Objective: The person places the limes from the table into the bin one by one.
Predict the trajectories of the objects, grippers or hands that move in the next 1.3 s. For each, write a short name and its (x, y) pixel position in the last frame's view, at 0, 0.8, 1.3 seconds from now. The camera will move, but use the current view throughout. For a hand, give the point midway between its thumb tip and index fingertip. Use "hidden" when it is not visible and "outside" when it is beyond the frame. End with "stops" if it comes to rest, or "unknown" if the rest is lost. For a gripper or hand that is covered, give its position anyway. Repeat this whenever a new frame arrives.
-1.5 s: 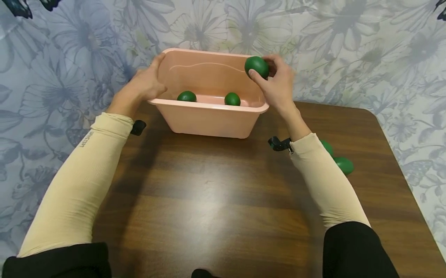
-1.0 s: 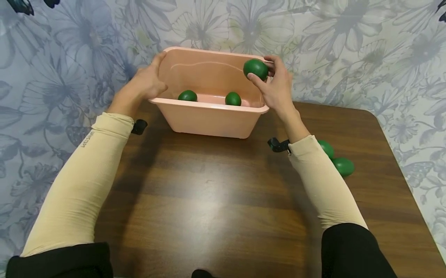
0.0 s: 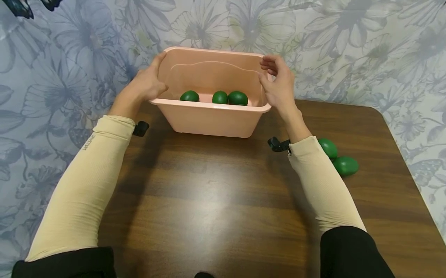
right hand: (255, 66) (258, 66) (266, 71)

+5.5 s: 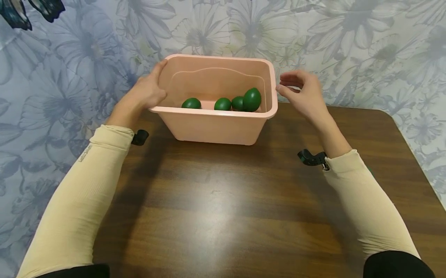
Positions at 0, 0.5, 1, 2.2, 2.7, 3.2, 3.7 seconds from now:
green lime: (361, 172) (361, 172) (361, 172) (357, 167) (350, 140) (341, 116) (322, 87)
right hand: (274, 82) (303, 118) (333, 148) (344, 165) (341, 142) (331, 120) (310, 91)

